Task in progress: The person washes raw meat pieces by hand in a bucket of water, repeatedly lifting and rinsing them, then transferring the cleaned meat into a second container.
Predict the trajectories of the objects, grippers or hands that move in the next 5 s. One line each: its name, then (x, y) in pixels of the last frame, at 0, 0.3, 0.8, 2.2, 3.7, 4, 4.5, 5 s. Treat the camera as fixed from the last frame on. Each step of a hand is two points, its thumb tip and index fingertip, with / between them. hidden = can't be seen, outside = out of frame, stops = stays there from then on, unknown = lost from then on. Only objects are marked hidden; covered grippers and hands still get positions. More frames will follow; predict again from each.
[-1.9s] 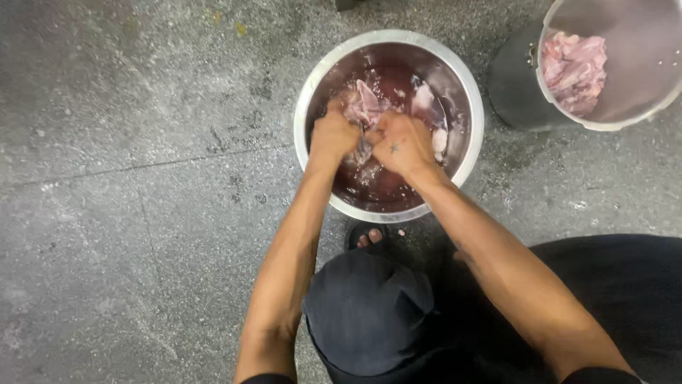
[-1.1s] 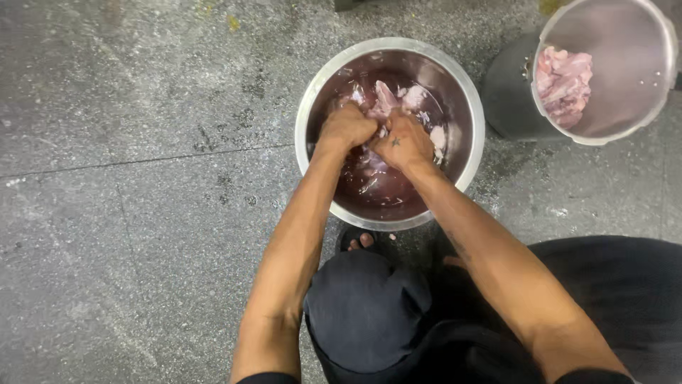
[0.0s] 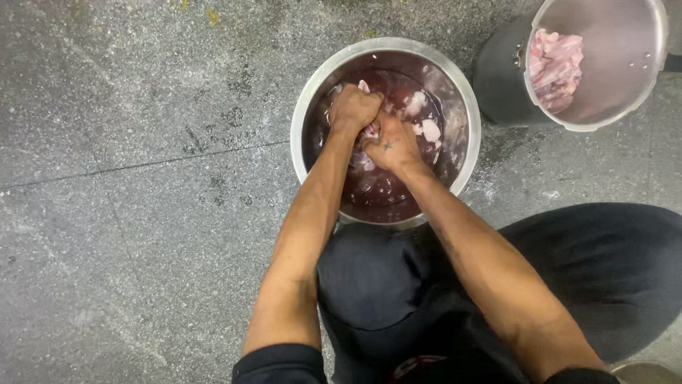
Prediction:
bunch of raw meat pieces: (372, 126) (374, 131) (398, 108) (384, 107) (401, 84) (405, 80) (424, 82) (401, 77)
left hand: (377, 95)/(362, 98) (374, 84)/(363, 95) (387, 141)/(373, 85) (374, 139)/(353, 85) (394, 130)/(371, 104) (389, 126)/(370, 101) (375, 123)/(379, 108) (390, 121)/(375, 94)
right hand: (369, 140)/(372, 119) (378, 137)/(382, 119) (410, 113)/(408, 97) (398, 116)/(392, 100) (420, 97)/(418, 74) (430, 89)/(429, 67) (455, 72)/(449, 52) (427, 74)/(418, 62)

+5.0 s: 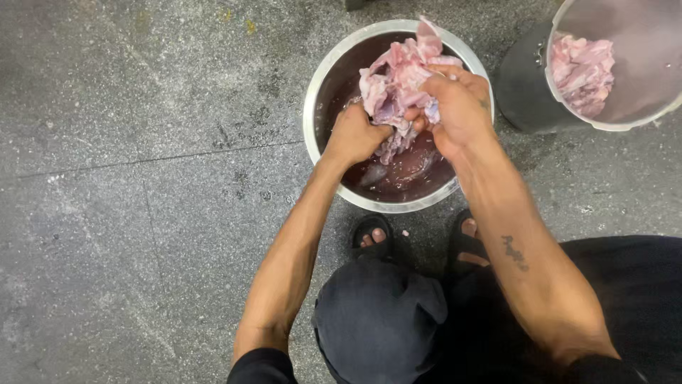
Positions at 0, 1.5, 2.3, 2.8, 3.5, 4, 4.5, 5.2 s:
bunch of raw meat pieces: (403, 85) (413, 117) (400, 113) (391, 122) (385, 113) (408, 108) (369, 108) (371, 101)
left hand: (391, 127)/(379, 101) (375, 103)/(383, 74) (387, 124)/(378, 104) (380, 122)/(372, 105) (375, 119)/(389, 113) (361, 142)/(351, 105) (345, 127)/(318, 95) (347, 121)/(321, 94)
right hand: (427, 84)/(420, 72) (417, 110)/(407, 93) (410, 106)/(427, 97) (399, 103)/(401, 89) (413, 123)/(407, 106) (500, 109)/(487, 80) (400, 132)/(415, 89) (404, 125)/(414, 88)

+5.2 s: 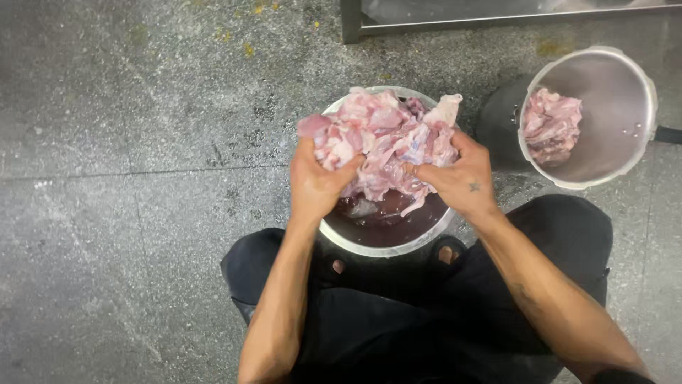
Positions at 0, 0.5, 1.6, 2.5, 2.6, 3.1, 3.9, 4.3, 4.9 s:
bunch of raw meat pieces: (382, 144) (373, 156) (376, 163) (371, 168) (371, 159) (362, 152) (362, 144) (362, 146) (362, 150)
left hand: (359, 161)/(337, 134) (339, 165)/(330, 138) (344, 178)/(309, 127) (312, 164)/(314, 121) (314, 165)/(306, 120) (311, 152)/(301, 110) (299, 144)/(292, 102) (296, 150)/(291, 98) (311, 151)/(304, 110)
right hand: (409, 166)/(420, 134) (426, 170)/(419, 155) (427, 171)/(420, 165) (420, 181)/(418, 172) (423, 170)/(423, 162) (416, 174)/(411, 168) (430, 156)/(425, 145) (426, 199)/(439, 139) (405, 197)/(426, 144)

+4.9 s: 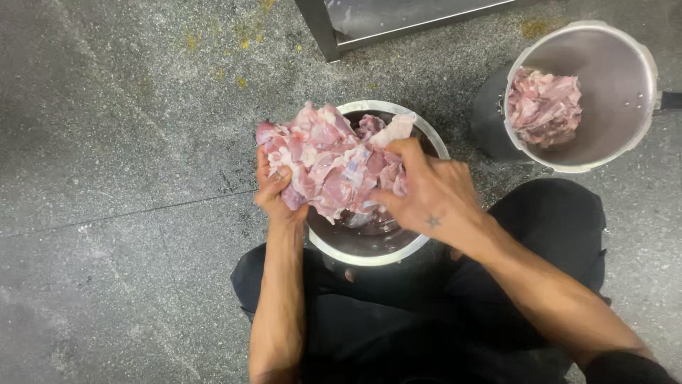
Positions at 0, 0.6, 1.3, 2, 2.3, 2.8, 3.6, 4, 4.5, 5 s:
bunch of raw meat pieces: (332, 162) (336, 157) (334, 150) (337, 171) (337, 170) (345, 170) (351, 178) (334, 201) (366, 179) (350, 152)
small handful of raw meat: hidden hidden hidden hidden hidden hidden hidden (414, 169) (440, 121) (404, 143)
left hand: (285, 171)/(277, 132) (301, 168)/(285, 139) (300, 169)/(275, 146) (278, 186)/(268, 130) (281, 179)/(272, 124) (286, 166)/(300, 117) (299, 170)/(313, 119) (305, 172)/(313, 130) (350, 172)/(329, 156) (380, 176)/(350, 131)
right hand: (379, 202)/(392, 146) (397, 159)/(406, 152) (408, 126)/(410, 118) (392, 166)/(382, 146) (395, 178)/(385, 166) (404, 171)/(399, 138) (403, 193)/(387, 176) (396, 177)/(378, 153) (438, 98)/(427, 104) (409, 111)/(388, 128)

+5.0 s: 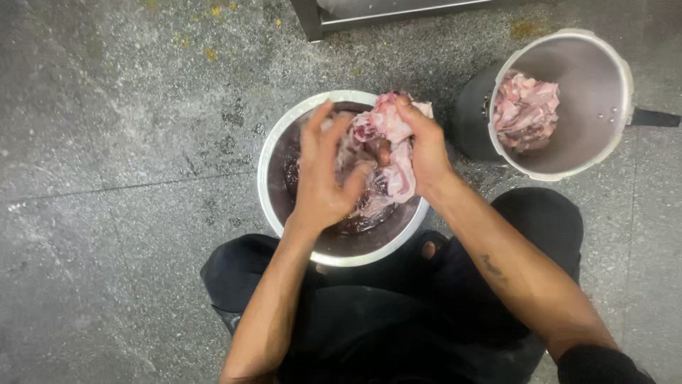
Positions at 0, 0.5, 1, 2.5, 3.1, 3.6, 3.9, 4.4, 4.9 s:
bunch of raw meat pieces: (360, 181) (360, 181) (360, 181) (360, 181) (360, 181) (360, 181) (349, 157) (335, 157) (349, 173)
small handful of raw meat: (392, 133) (355, 146) (369, 138) (552, 115) (533, 80) stops
pale fatty raw meat piece: hidden hidden hidden (308, 143) (357, 165) (410, 150) (472, 119) (464, 115) (473, 120)
left hand: (370, 166)/(344, 114) (342, 131)/(335, 103) (331, 140)/(342, 116) (316, 152)/(309, 126) (349, 164)/(350, 159) (394, 188)/(395, 135) (378, 139)/(371, 110) (354, 139)/(344, 124) (377, 155)/(373, 133)
right hand: (406, 99)/(382, 116) (358, 179)/(349, 127) (366, 165)/(371, 119) (526, 128)/(545, 105) (364, 181)/(358, 150) (398, 147)/(391, 112) (467, 116)/(460, 84) (445, 123)/(444, 87) (453, 124)/(454, 91)

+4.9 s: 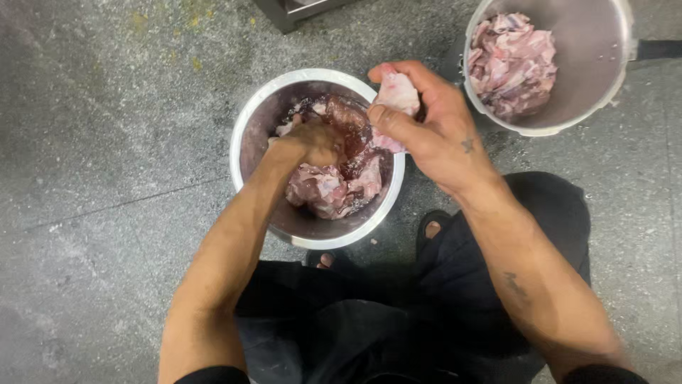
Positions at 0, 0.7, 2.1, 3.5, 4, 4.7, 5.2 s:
bunch of raw meat pieces: (325, 176) (316, 159) (335, 166) (319, 181) (320, 173) (293, 173) (307, 174)
pale fatty raw meat piece: (395, 107) (397, 112) (330, 137) (355, 141) (359, 137) (345, 142) hidden
left hand: (348, 153)/(346, 131) (359, 141)/(358, 135) (318, 149)/(315, 117) (321, 174)/(327, 165) (361, 142)/(362, 139) (282, 121)/(293, 121) (294, 135)/(285, 122)
right hand: (371, 115)/(371, 80) (376, 121)/(374, 86) (310, 149)/(324, 119) (336, 152)/(339, 120) (338, 149)/(346, 119) (332, 156)/(333, 126) (310, 172)/(315, 168)

